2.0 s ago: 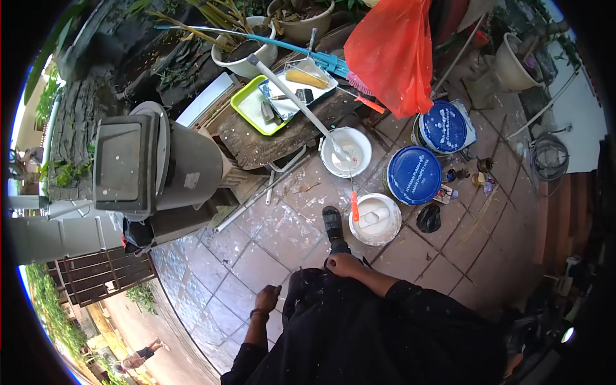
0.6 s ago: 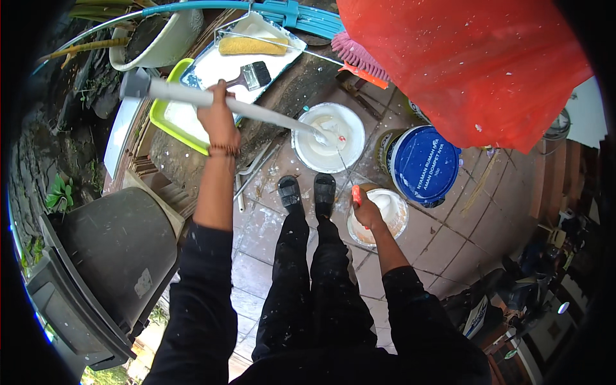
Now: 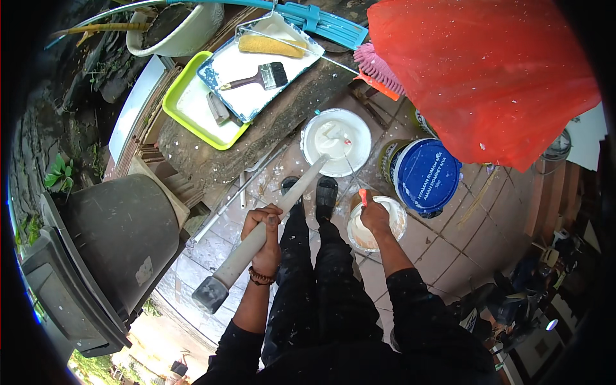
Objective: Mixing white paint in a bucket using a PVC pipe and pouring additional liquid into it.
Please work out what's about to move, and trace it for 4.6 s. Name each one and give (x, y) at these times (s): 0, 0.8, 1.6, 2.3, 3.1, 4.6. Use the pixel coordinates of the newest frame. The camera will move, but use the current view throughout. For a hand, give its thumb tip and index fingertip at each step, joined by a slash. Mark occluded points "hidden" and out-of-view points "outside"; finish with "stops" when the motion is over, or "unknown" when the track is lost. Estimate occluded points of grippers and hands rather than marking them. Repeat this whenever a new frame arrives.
long grey PVC pipe: (268, 226) (283, 226) (262, 219) (259, 224) (262, 203) (262, 243)
small paint roller with orange handle: (362, 191) (366, 195) (331, 208) (324, 205) (294, 259) (294, 259)
left hand: (274, 213)/(271, 218) (289, 217)/(286, 223) (248, 222)/(246, 216) (243, 240)/(240, 234) (228, 226)/(235, 223) (255, 227)/(256, 210)
right hand: (364, 208)/(369, 191) (365, 213)/(372, 197) (322, 227)/(333, 216) (308, 221)/(314, 219) (365, 245)/(375, 240) (342, 159)/(335, 160)

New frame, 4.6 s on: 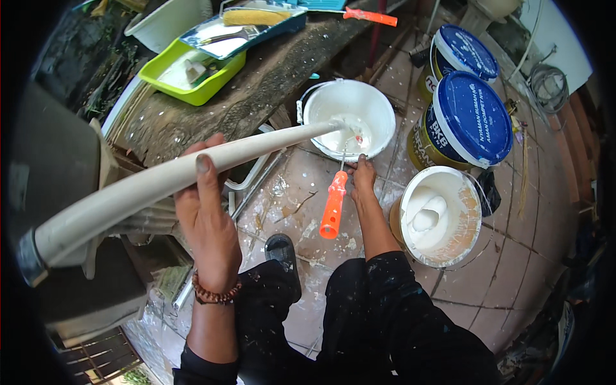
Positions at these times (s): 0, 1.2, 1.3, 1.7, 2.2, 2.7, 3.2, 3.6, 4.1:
long grey PVC pipe: (197, 166) (260, 196) (257, 195) (243, 194) (243, 204) (265, 216) (291, 221) (303, 227) (296, 227)
white paint bucket: (348, 120) (346, 207) stops
white plastic scoop: (428, 214) (428, 214) (416, 218) (416, 213) (417, 203) (421, 208) (425, 211) (437, 213) (418, 214)
left hand: (198, 155)/(210, 140) (170, 188)/(203, 133) (172, 189)/(202, 129) (168, 183)/(194, 134) (164, 194)/(197, 140) (180, 182)/(208, 135) (202, 147)/(223, 118) (221, 148)/(229, 118) (220, 139)/(217, 111)
right hand: (360, 152)/(351, 159) (424, 216)/(423, 209) (419, 217)/(413, 211) (416, 207)/(414, 201) (431, 201)/(426, 193) (436, 211)/(435, 210) (443, 223)/(442, 221) (457, 221)/(453, 220) (451, 218)/(443, 216)

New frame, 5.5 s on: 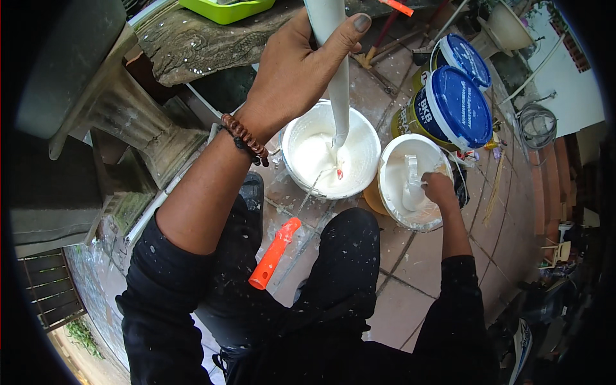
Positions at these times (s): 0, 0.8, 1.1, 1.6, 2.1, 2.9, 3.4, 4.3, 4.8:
long grey PVC pipe: (336, 67) (306, 69) (317, 64) (307, 64) (314, 56) (313, 63) (310, 63) (317, 57) (317, 61)
small paint roller with orange handle: (294, 223) (384, 204) (383, 203) (347, 249) (341, 243) stops
left hand: (358, 24)/(349, 26) outside/(326, 3) (369, 21)/(352, 37) (359, 28)/(349, 47) (365, 46)/(349, 65) (360, 66)/(348, 71) stops
right hand: (421, 183)/(422, 178) (359, 204)/(363, 197) (364, 190)/(366, 198) (343, 249)/(338, 229) (334, 175)/(334, 170) (327, 146)/(330, 145) (326, 142)/(327, 142) (327, 149)/(329, 147) (331, 151)/(333, 149)

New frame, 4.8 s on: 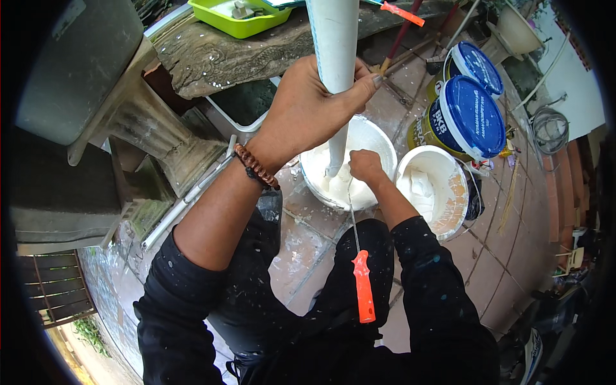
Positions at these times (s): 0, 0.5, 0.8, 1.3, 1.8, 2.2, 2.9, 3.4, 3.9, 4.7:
long grey PVC pipe: (337, 79) (335, 76) (336, 77) (344, 79) (343, 78) (332, 76) (319, 75) (341, 79) (354, 84) (336, 81)
left hand: (373, 84)/(364, 88) (370, 78)/(361, 83) (373, 82)/(363, 85) (381, 81)/(372, 84) (378, 80)/(368, 83) (372, 78)/(360, 82) (359, 82)/(351, 81) (354, 135)/(348, 127) (361, 143)/(349, 130) (351, 134)/(345, 127)
right hand: (350, 163)/(353, 161) (350, 163)/(353, 161) (356, 154)/(357, 152) (367, 151)/(369, 150) (352, 158)/(354, 156) (346, 163)/(349, 161) (354, 152)/(357, 148) (357, 136)/(362, 132) (360, 139)/(361, 131) (346, 268)/(343, 238)

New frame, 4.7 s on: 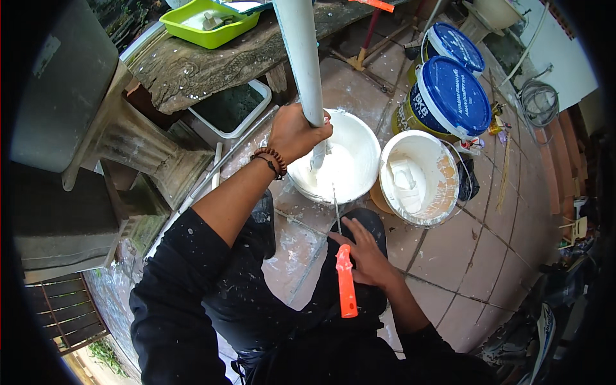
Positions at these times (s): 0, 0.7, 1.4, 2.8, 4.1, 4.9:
small paint roller with orange handle: (344, 247) (374, 242) (424, 217) (404, 218) (405, 229) (408, 208)
left hand: (329, 127)/(323, 121) (327, 125)/(323, 120) (327, 112)/(320, 107) (327, 111)/(320, 106) (323, 109)/(316, 104) (324, 106)/(317, 101)
right hand: (341, 261)/(335, 232) (404, 265)/(383, 253) (453, 238)/(450, 217) (430, 242)/(426, 216) (439, 254)/(434, 231) (439, 232)/(442, 211)

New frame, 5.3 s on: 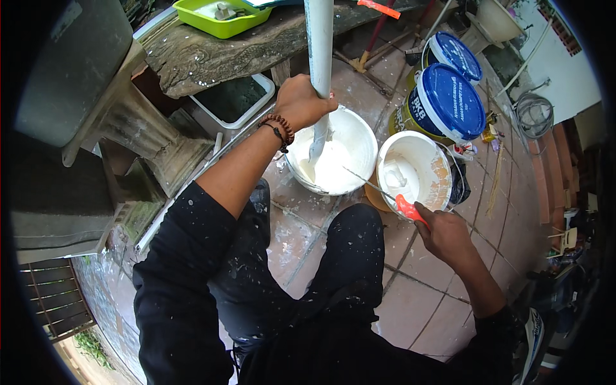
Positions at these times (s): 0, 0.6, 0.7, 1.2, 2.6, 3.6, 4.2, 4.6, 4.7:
long grey PVC pipe: (321, 73) (324, 74) (324, 72) (311, 71) (309, 68) (294, 70) (222, 86) (196, 92) (179, 102)
small paint roller with orange handle: (398, 200) (422, 200) (416, 198) (401, 212) (425, 200) (405, 219) (376, 222) (345, 214) (340, 210)
white paint bucket: (331, 150) (331, 150) (331, 150) (331, 150) (331, 150) (314, 159) (290, 174) stops
left hand: (331, 104)/(324, 98) (333, 106)/(326, 101) (334, 105)/(326, 101) (327, 102)/(319, 97) (325, 93)/(319, 88) (308, 103)/(298, 97) (258, 123)/(252, 118) (257, 137)/(255, 134) (249, 139)/(248, 135)
right hand: (420, 223)/(422, 210) (447, 221)/(448, 202) (439, 221)/(440, 203) (416, 235)/(422, 218) (455, 219)/(454, 201) (432, 240)/(432, 223) (406, 246)/(402, 223) (398, 246)/(388, 219) (385, 233)/(385, 211)

